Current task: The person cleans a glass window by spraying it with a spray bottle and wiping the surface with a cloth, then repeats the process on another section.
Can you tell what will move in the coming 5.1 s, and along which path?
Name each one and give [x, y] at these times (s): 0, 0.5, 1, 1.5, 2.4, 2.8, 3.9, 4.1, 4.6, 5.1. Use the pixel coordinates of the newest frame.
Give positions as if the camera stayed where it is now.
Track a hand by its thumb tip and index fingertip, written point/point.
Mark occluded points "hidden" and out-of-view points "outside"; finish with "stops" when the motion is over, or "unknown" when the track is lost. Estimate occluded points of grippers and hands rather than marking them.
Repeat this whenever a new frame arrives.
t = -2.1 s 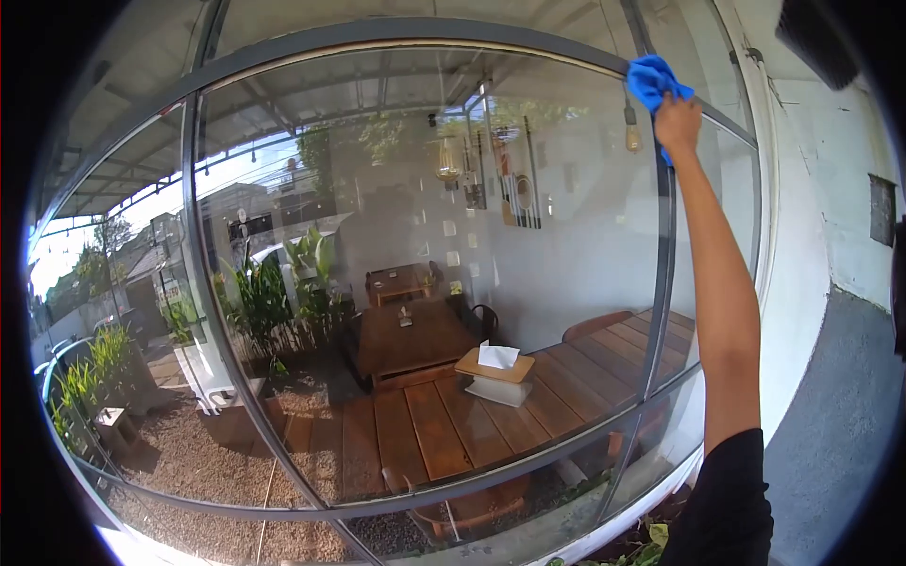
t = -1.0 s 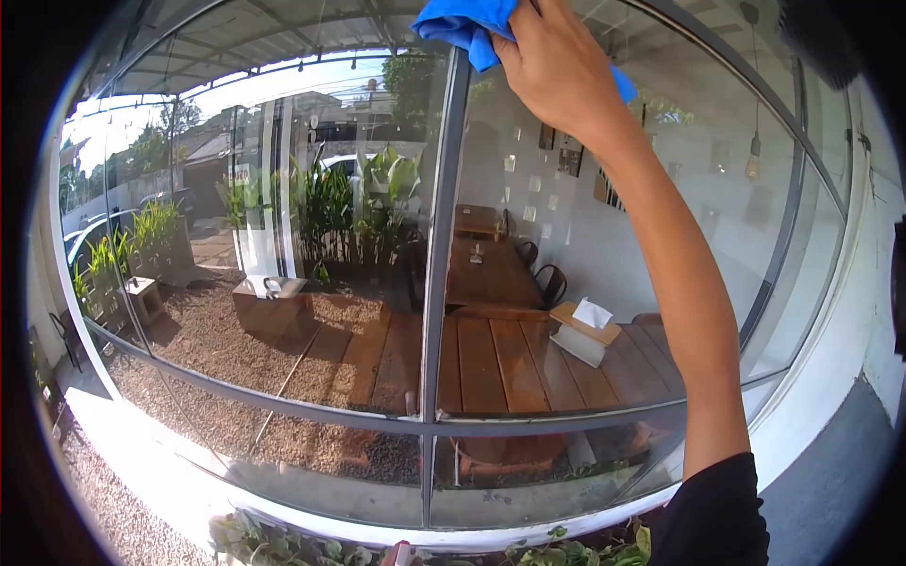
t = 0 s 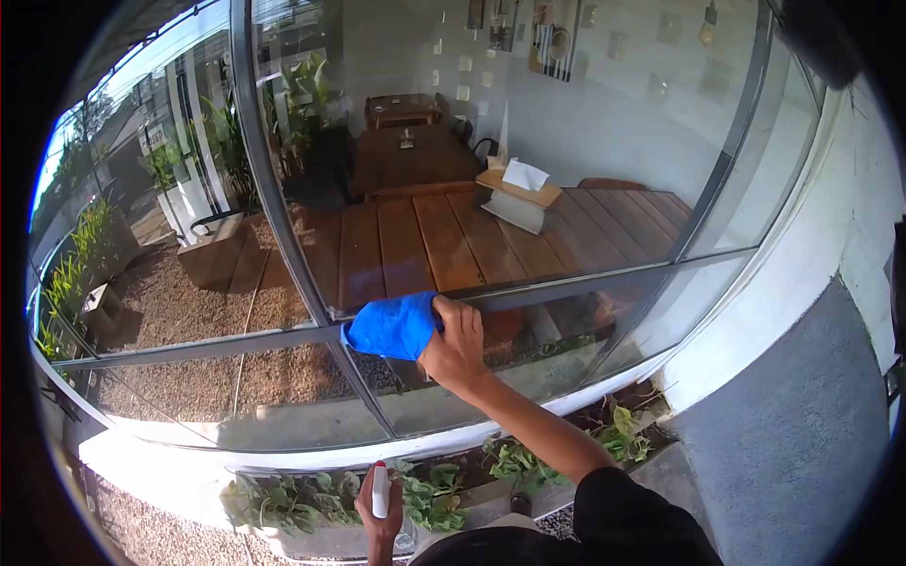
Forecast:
blue cleaning cloth: [394, 325] [653, 271] [674, 245] [377, 302] [568, 226] [337, 318] [649, 274] [594, 272] [302, 322] [635, 191]
white spray bottle with red nozzle: [382, 495] [428, 494] [487, 469] [460, 478] [461, 477] [434, 482] [457, 480] [443, 486] [394, 494] [407, 477]
left hand: [395, 486]/[383, 468] [440, 480]/[426, 465] [503, 460]/[489, 442] [477, 469]/[460, 448] [479, 466]/[466, 449] [454, 471]/[443, 456] [472, 471]/[460, 456] [459, 477]/[446, 462] [412, 487]/[398, 469] [425, 478]/[411, 458]
right hand: [418, 336]/[420, 320] [654, 273]/[658, 264] [665, 252]/[672, 240] [391, 320]/[393, 301] [568, 242]/[583, 221] [364, 333]/[364, 312] [650, 270]/[656, 262] [592, 276]/[609, 264] [318, 334]/[320, 313] [638, 206]/[654, 192]

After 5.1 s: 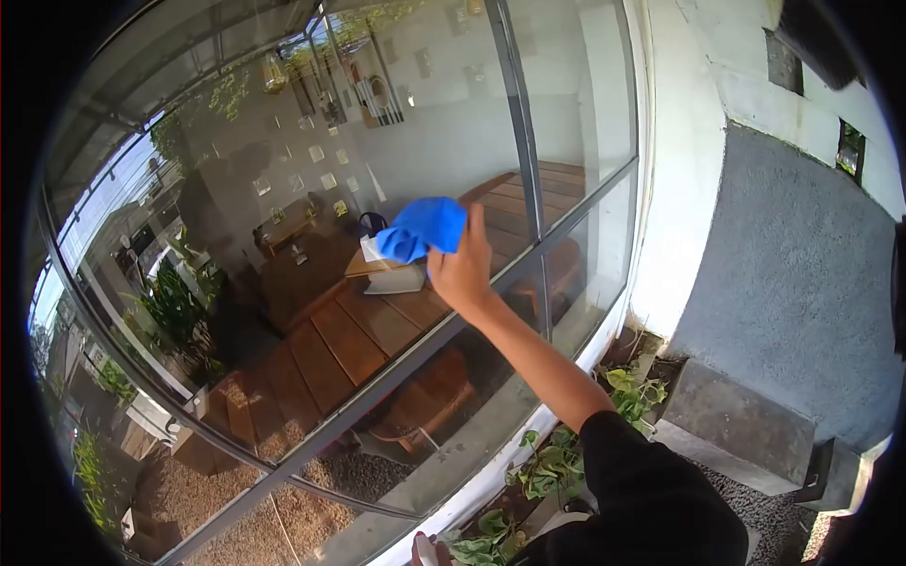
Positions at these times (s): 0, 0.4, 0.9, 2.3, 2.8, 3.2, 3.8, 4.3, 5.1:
blue cleaning cloth: [423, 229] [529, 165] [192, 423] [144, 387] [310, 74] [491, 9] [91, 253] [142, 129] outside
white spray bottle with red nozzle: [426, 550] [447, 526] [446, 537] [445, 524] [431, 513] [446, 500] [423, 520] hidden hidden
left hand: [441, 544]/[422, 533] [458, 514]/[442, 505] [451, 525]/[435, 515] [455, 519]/[440, 509] [450, 520]/[434, 509] [464, 505]/[446, 495] [441, 520]/[426, 513] [452, 515]/[436, 505] [459, 509]/[444, 500]
right hand: [437, 239]/[440, 217] [527, 168]/[531, 155] [213, 421]/[207, 397] [146, 375]/[138, 343] [339, 78]/[356, 57] [497, 19]/[512, 13] [113, 242]/[111, 212] [179, 115]/[183, 90] outside

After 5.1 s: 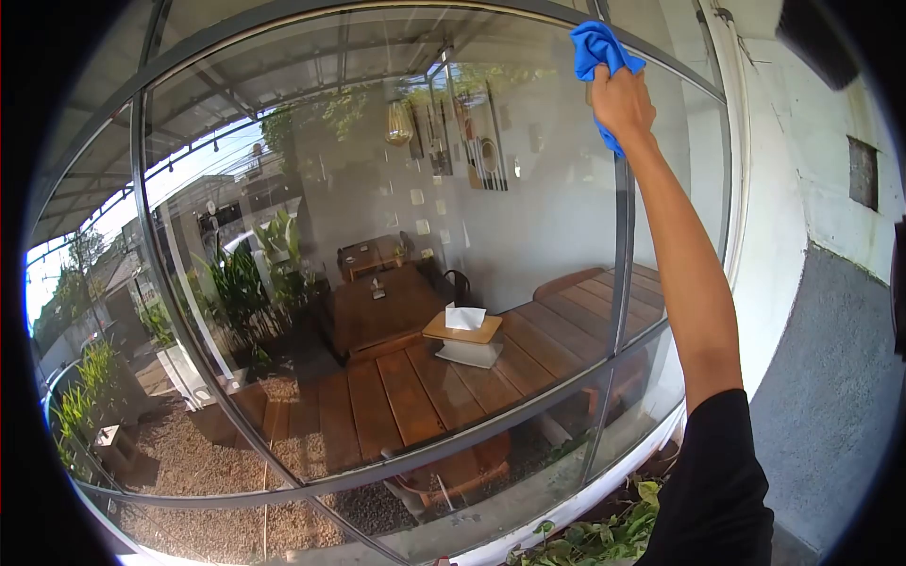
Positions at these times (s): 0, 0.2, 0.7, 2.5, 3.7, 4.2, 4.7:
blue cleaning cloth: [602, 52] [606, 68] [575, 51] [575, 17] hidden hidden hidden
right hand: [599, 70]/[619, 72] [601, 77]/[616, 73] [565, 83]/[592, 47] [573, 37]/[590, 22] unknown

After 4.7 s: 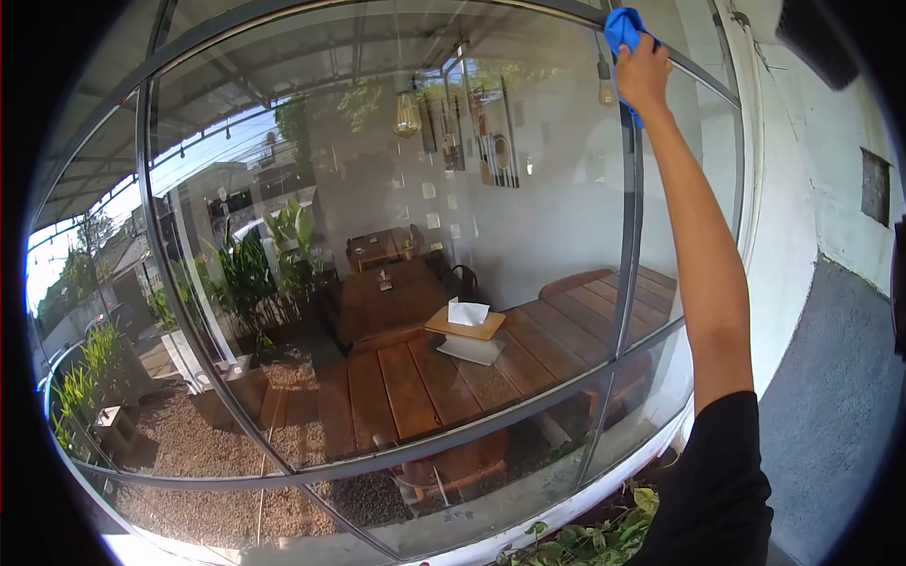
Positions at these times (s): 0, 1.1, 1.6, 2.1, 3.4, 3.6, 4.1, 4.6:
blue cleaning cloth: hidden [175, 351] [287, 487] [564, 484] [667, 445] [699, 400] [707, 378] [709, 398]
white spray bottle with red nozzle: hidden outside outside outside [588, 512] [612, 476] [650, 450] [705, 380]

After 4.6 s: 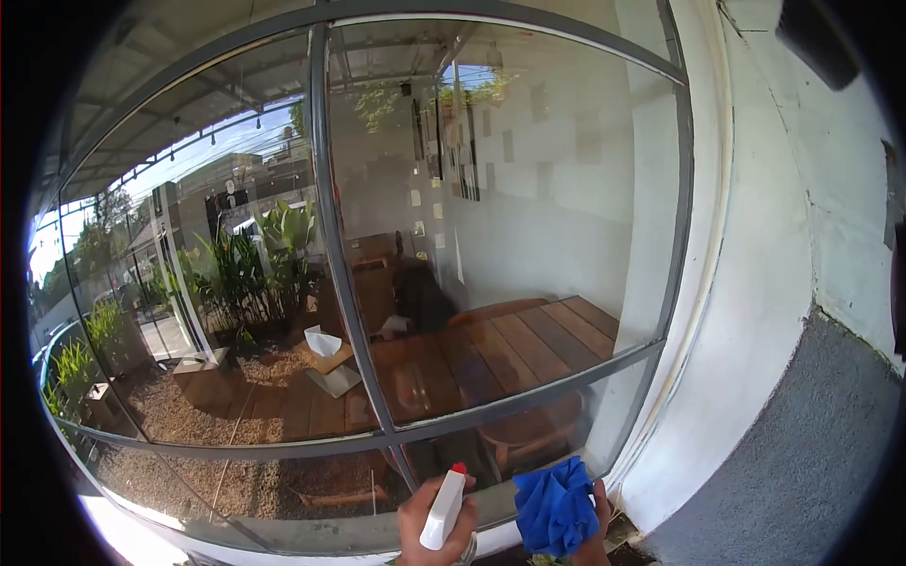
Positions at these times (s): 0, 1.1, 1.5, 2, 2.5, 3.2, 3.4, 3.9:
blue cleaning cloth: [555, 507] [615, 408] [615, 414] [643, 403] [679, 355] [665, 98] [618, 75] [424, 34]
white spray bottle with red nozzle: [444, 509] [610, 269] [666, 234] [685, 244] [561, 222] [477, 470] [463, 503] [462, 512]
left hand: [469, 500]/[464, 477] [634, 261]/[615, 244] [674, 222]/[667, 209] [706, 235]/[694, 219] [590, 195]/[565, 181] [497, 451]/[483, 432] [480, 498]/[471, 485] [470, 530]/[463, 517]
right hand: [602, 482]/[564, 476] [657, 383]/[620, 374] [653, 389]/[616, 382] [681, 386]/[649, 372] [708, 348]/[685, 330] [650, 93]/[652, 86] [597, 74]/[600, 64] [364, 48]/[378, 31]

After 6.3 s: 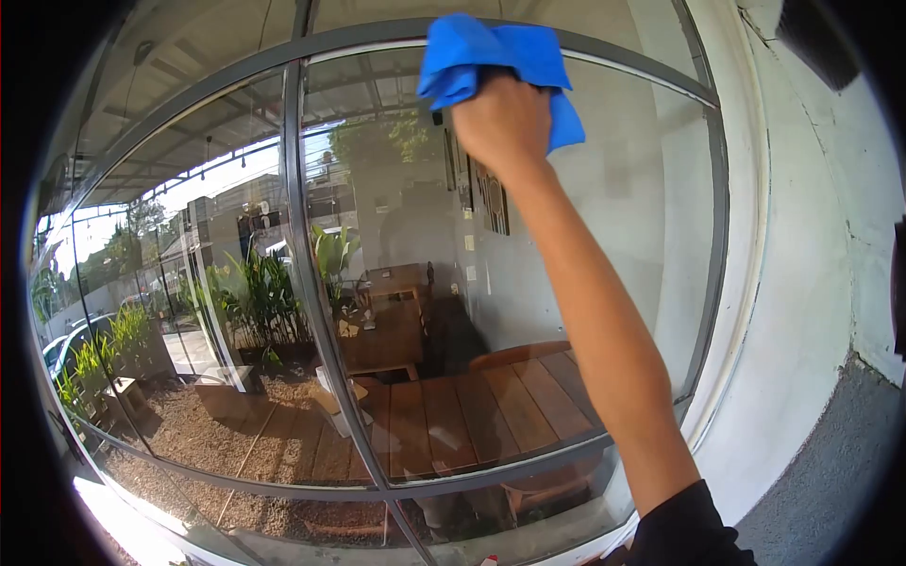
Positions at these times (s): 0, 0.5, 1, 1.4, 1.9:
blue cleaning cloth: [495, 62] [646, 99] [714, 132] [650, 127] [315, 212]
white spray bottle with red nozzle: [490, 560] outside outside outside outside

